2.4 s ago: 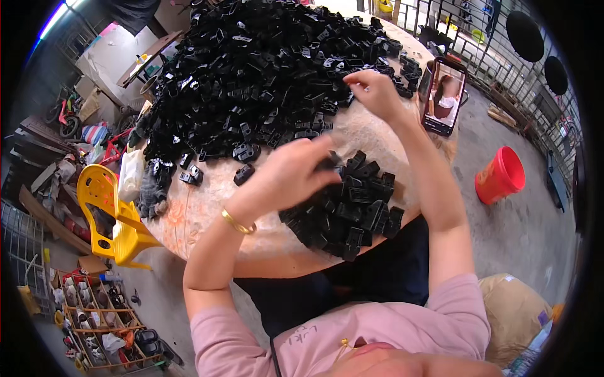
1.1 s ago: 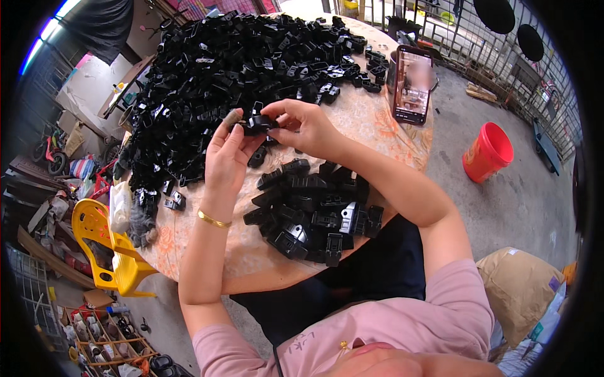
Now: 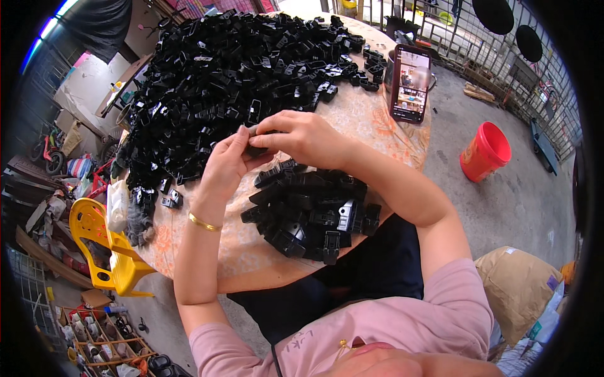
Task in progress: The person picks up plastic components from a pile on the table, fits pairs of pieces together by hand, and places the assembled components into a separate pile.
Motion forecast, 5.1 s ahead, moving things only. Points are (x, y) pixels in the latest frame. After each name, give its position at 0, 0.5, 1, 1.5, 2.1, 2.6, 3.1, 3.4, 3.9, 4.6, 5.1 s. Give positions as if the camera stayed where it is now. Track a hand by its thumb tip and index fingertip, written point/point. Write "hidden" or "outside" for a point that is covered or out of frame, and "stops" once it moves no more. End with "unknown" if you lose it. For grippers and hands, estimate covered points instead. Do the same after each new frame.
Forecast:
black plastic clip piece: (259, 143) (277, 135) hidden hidden hidden hidden hidden hidden hidden hidden hidden
black plastic clip piece: hidden hidden (298, 145) (289, 113) (266, 128) (257, 138) (285, 177) hidden hidden hidden hidden
black plastic clip piece: hidden hidden hidden hidden (254, 132) (249, 139) (277, 181) hidden hidden hidden hidden
black plastic clip piece: hidden hidden hidden hidden hidden hidden hidden (292, 132) (288, 132) (267, 123) (265, 131)
left hand: (252, 133)/(264, 129) (275, 149)/(254, 109) (251, 133)/(252, 128) (247, 110)/(242, 108) (264, 140)/(266, 124) (262, 134)/(262, 124) (295, 191)/(293, 159) (262, 156)/(262, 149) (211, 115)/(203, 100) (259, 134)/(251, 119) (259, 132)/(254, 115)
right hand: (278, 145)/(254, 142) (287, 140)/(273, 128) (303, 150)/(297, 136) (283, 110)/(290, 106) (270, 133)/(264, 118) (267, 150)/(257, 131) (298, 114)/(283, 108) (298, 138)/(290, 126) (284, 146)/(290, 125) (271, 133)/(261, 117) (268, 141)/(264, 123)

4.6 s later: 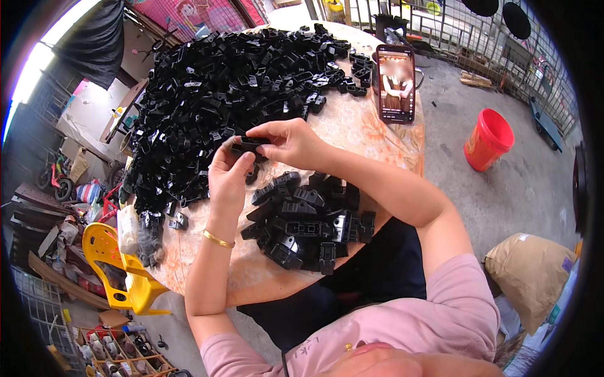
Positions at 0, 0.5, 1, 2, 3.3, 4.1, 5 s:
black plastic clip piece: (257, 142) (256, 150) (259, 170) hidden hidden hidden hidden
black plastic clip piece: (242, 147) (243, 148) (252, 175) hidden hidden hidden hidden
black plastic clip piece: hidden hidden hidden (250, 132) (250, 148) (263, 177) hidden
black plastic clip piece: hidden hidden hidden (265, 123) (260, 150) (272, 173) hidden
left hand: (251, 153)/(242, 139) (250, 151)/(244, 135) (269, 175)/(265, 150) (239, 131)/(249, 128) (262, 144)/(256, 128) (280, 177)/(271, 136) (268, 159)/(260, 148)
right hand: (261, 151)/(250, 137) (260, 160)/(254, 143) (289, 122)/(285, 109) (269, 126)/(267, 115) (294, 101)/(294, 80) (284, 127)/(272, 103) (277, 145)/(263, 133)

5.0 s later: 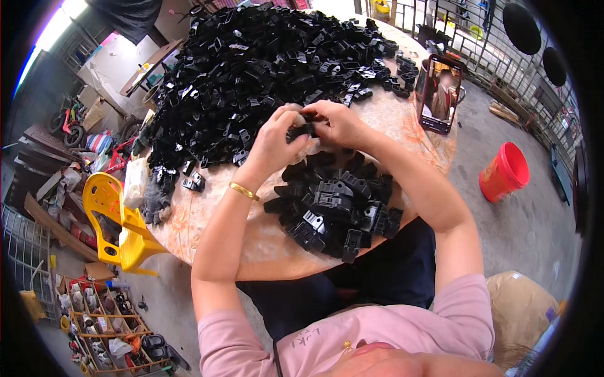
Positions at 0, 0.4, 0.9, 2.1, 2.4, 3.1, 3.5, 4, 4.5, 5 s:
black plastic clip piece: (295, 133) (302, 128) (286, 112) (290, 119) (325, 176) hidden hidden hidden hidden hidden
black plastic clip piece: (310, 124) (311, 129) (307, 107) (304, 122) (334, 170) hidden hidden hidden hidden hidden
black plastic clip piece: hidden hidden hidden hidden (312, 123) (305, 141) (302, 127) (301, 125) (303, 122) hidden
black plastic clip piece: hidden hidden hidden hidden hidden (282, 134) (292, 137) (291, 132) (292, 127) hidden
left hand: (305, 136)/(299, 124) (304, 136)/(297, 127) (284, 115)/(284, 109) (300, 124)/(288, 96) (328, 192)/(345, 154) (285, 137)/(279, 127) (296, 133)/(291, 128) (290, 121)/(291, 120) (300, 137)/(297, 121) (298, 142)/(302, 128)
right hand: (315, 125)/(304, 110) (313, 123)/(306, 115) (311, 118)/(304, 91) (308, 139)/(300, 120) (320, 135)/(312, 120) (313, 150)/(305, 136) (304, 149)/(292, 118) (304, 139)/(296, 111) (305, 128)/(302, 115) (325, 110)/(321, 94)

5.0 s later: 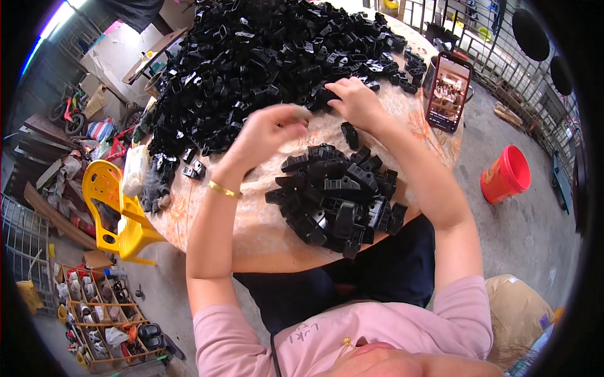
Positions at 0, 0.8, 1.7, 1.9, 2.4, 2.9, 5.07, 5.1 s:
black plastic clip piece: hidden (341, 81) (309, 113) (304, 110) (309, 113) (329, 173) hidden hidden
black plastic clip piece: hidden hidden (299, 121) (295, 122) (296, 117) (319, 177) hidden hidden
left hand: (303, 132)/(307, 119) (326, 96)/(314, 86) (292, 98)/(308, 105) (281, 94)/(300, 106) (311, 122)/(302, 96) (333, 190)/(346, 160) (353, 195)/(363, 155) (358, 206)/(368, 162)
right hand: (330, 101)/(328, 86) (338, 85)/(340, 70) (317, 119)/(305, 102) (316, 119)/(305, 103) (314, 127)/(304, 90) (344, 83)/(341, 73) (321, 127)/(301, 118) (320, 129)/(300, 122)

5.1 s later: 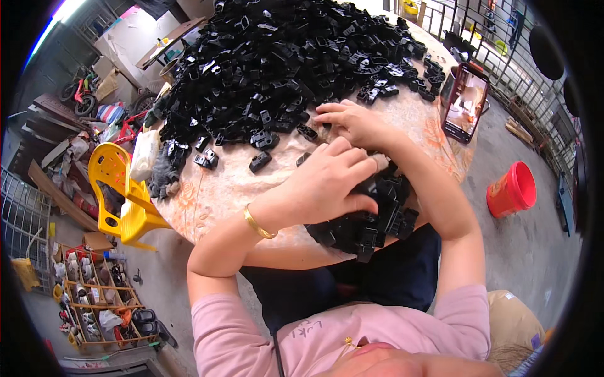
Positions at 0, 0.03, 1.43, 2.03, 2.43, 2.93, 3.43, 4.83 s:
black plastic clip piece: hidden hidden hidden hidden hidden (327, 113) (331, 100) (305, 112)
black plastic clip piece: hidden hidden hidden hidden hidden hidden (303, 101) (292, 106)
left hand: (366, 197)/(378, 157) (369, 208)/(383, 165) (297, 95)/(312, 100) (323, 115)/(321, 98) (355, 188)/(370, 146) (309, 94)/(299, 81) (303, 104)/(301, 94) (308, 106)/(307, 93)
right hand: (336, 126)/(317, 116) (335, 128)/(315, 119) (330, 112)/(323, 93) (318, 129)/(317, 88) (333, 116)/(319, 103) (335, 117)/(329, 105) (336, 113)/(341, 100) (340, 91)/(335, 79)

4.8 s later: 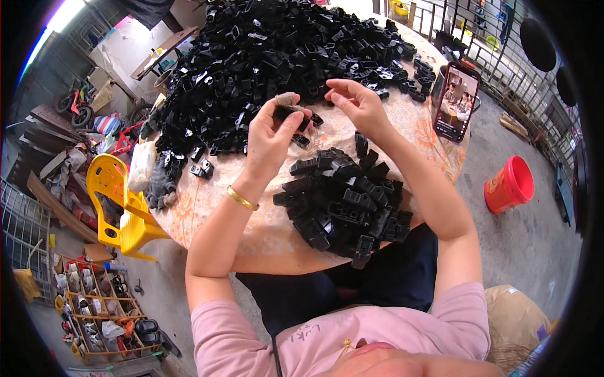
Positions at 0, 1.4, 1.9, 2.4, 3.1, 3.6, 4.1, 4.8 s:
small heap of assembled black plastic clips: (343, 204) (343, 204) (343, 204) (343, 204) (343, 204) (343, 204) (343, 204) (349, 243)
black plastic clip piece: hidden hidden hidden hidden (313, 100) (315, 115) (308, 128) hidden
black plastic clip piece: hidden hidden hidden hidden (288, 99) (305, 117) (296, 126) hidden
left hand: (301, 113)/(300, 100) (304, 117)/(314, 114) (316, 133)/(313, 112) (325, 135)/(331, 125) (297, 106)/(285, 92) (302, 113)/(304, 100) (306, 123)/(309, 102) (322, 168)/(331, 149)
right hand: (332, 97)/(328, 85) (319, 123)/(310, 108) (319, 132)/(306, 106) (311, 143)/(306, 134) (320, 108)/(315, 89) (318, 122)/(311, 94) (337, 98)/(328, 93) (354, 197)/(357, 176)

